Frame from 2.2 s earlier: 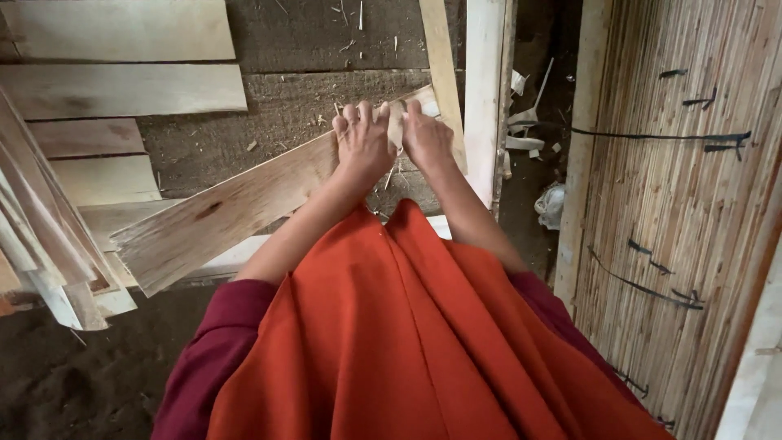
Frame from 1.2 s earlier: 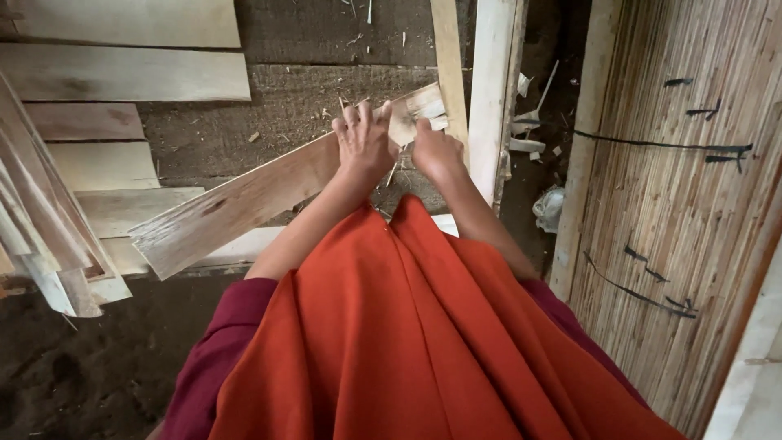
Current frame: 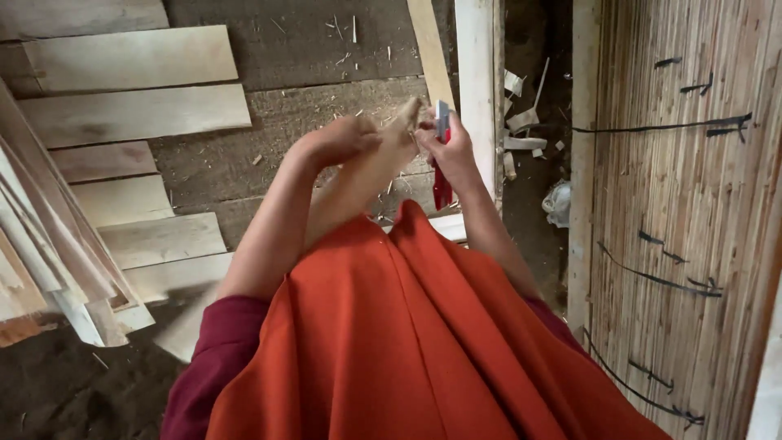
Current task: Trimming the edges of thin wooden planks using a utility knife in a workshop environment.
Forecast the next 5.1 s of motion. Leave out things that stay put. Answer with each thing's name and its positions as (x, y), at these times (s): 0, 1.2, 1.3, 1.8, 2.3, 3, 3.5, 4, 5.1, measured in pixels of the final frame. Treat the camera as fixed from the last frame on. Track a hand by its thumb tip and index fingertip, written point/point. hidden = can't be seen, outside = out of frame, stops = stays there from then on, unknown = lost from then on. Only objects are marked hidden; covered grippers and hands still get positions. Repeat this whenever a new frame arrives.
wide thin wooden plank: (330, 208) (240, 171) (233, 170) (228, 183) (237, 176) (263, 159) stops
red utility knife: (441, 159) (436, 190) (435, 187) (433, 169) (431, 151) (424, 189) (431, 195) (427, 187) (427, 184)
small square wood offcut: hidden (397, 145) (399, 143) (441, 115) (445, 88) stops
left hand: (380, 146)/(380, 149) (369, 122)/(373, 114) (363, 121)/(369, 106) (348, 120)/(352, 98) (376, 129)/(374, 105) (386, 147)/(381, 108) stops
right hand: (414, 134)/(427, 117) (405, 146)/(412, 136) (390, 160)/(409, 129) (418, 129)/(434, 104) (425, 125)/(430, 114) (398, 135)/(404, 130) (402, 157)/(408, 145) (398, 137)/(405, 132) (400, 140)/(406, 126)

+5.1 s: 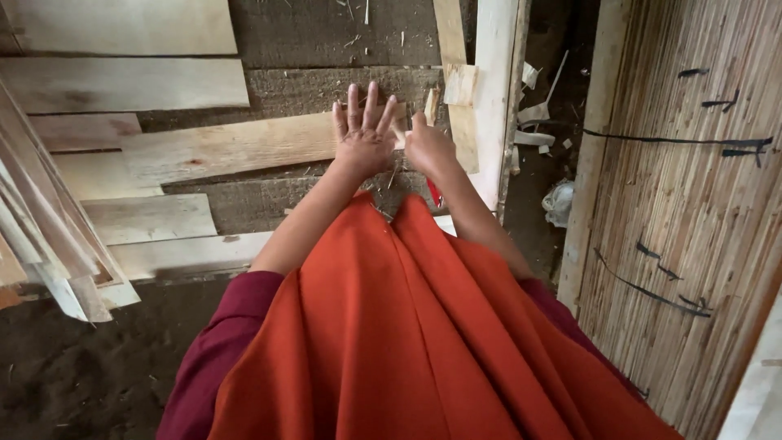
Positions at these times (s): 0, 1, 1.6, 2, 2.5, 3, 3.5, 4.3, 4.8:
wide thin wooden plank: (263, 143) (257, 153) (356, 45) (364, 55) (335, 132) (274, 130) (280, 131) (286, 134) (287, 133)
red utility knife: (431, 183) (427, 151) (439, 169) (441, 176) (416, 181) (434, 169) (455, 135) (499, 126) (412, 169)
narrow wooden guide strip: (455, 59) (455, 59) (455, 59) (455, 59) (455, 59) (455, 59) (455, 59) (507, 71) (408, 79)
left hand: (397, 139)/(393, 96) (391, 147)/(400, 118) (379, 100)/(338, 68) (321, 98)/(325, 59) (386, 152)/(387, 89) (323, 139)/(334, 99) (359, 147)/(362, 102) (375, 149)/(390, 104) (375, 138)/(395, 96)
right hand: (408, 136)/(416, 121) (394, 139)/(404, 124) (432, 147)/(432, 130) (427, 146)/(420, 147) (420, 135)/(428, 138) (437, 143)/(450, 136) (451, 138)/(456, 129) (476, 138)/(516, 111) (401, 175)/(418, 145)

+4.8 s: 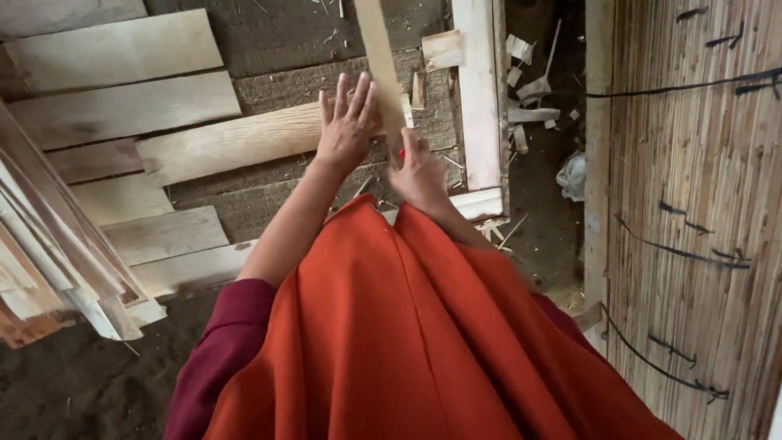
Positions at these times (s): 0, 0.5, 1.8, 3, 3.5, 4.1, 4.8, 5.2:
red utility knife: (402, 154) hidden (435, 146) (420, 161) hidden hidden hidden hidden
narrow wooden guide strip: (380, 61) (378, 65) (381, 82) stops
left hand: (361, 128)/(374, 84) (381, 130)/(383, 91) (373, 139)/(384, 88) (377, 131)/(380, 97) (378, 129)/(381, 97) (376, 134)/(382, 95) (378, 129)/(383, 93) (379, 143)/(381, 91)
right hand: (392, 162)/(404, 128) (377, 165)/(400, 133) (434, 121)/(431, 114) (389, 114)/(396, 107) (402, 153)/(405, 147) (394, 111)/(405, 98) (402, 138)/(405, 130) (406, 167)/(408, 157)

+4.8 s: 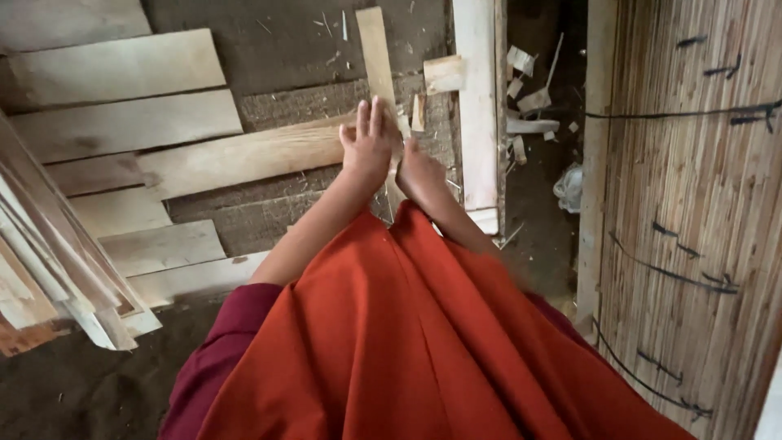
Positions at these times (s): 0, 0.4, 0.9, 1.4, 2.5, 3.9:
right hand: (405, 160)/(408, 151) (408, 189)/(409, 178) (398, 132)/(407, 121) (397, 147)/(404, 139) (406, 145)/(415, 138) (422, 172)/(426, 177)

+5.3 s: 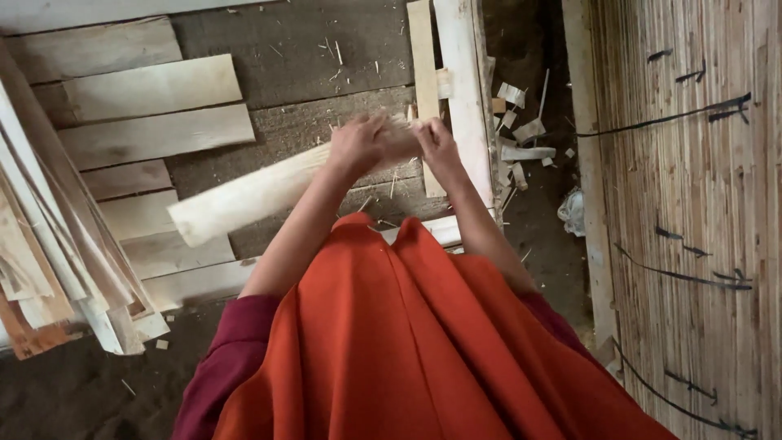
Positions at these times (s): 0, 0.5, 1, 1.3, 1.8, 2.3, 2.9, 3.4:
wide thin wooden plank: (293, 181) (286, 195) (268, 185) (270, 154) (259, 167) (302, 173) (279, 170) (303, 162)
left hand: (383, 136)/(389, 120) (384, 139)/(382, 118) (377, 137)/(379, 119) (387, 179)/(379, 111) (387, 196)/(371, 126) (304, 167)/(287, 158) (282, 180)/(285, 181) (311, 219)/(304, 212)
right hand: (414, 130)/(416, 137) (394, 132)/(406, 142) (401, 134)/(400, 127) (403, 137)/(401, 140) (382, 197)/(384, 152) (412, 190)/(400, 148) (362, 202)/(343, 146) (374, 194)/(359, 151)

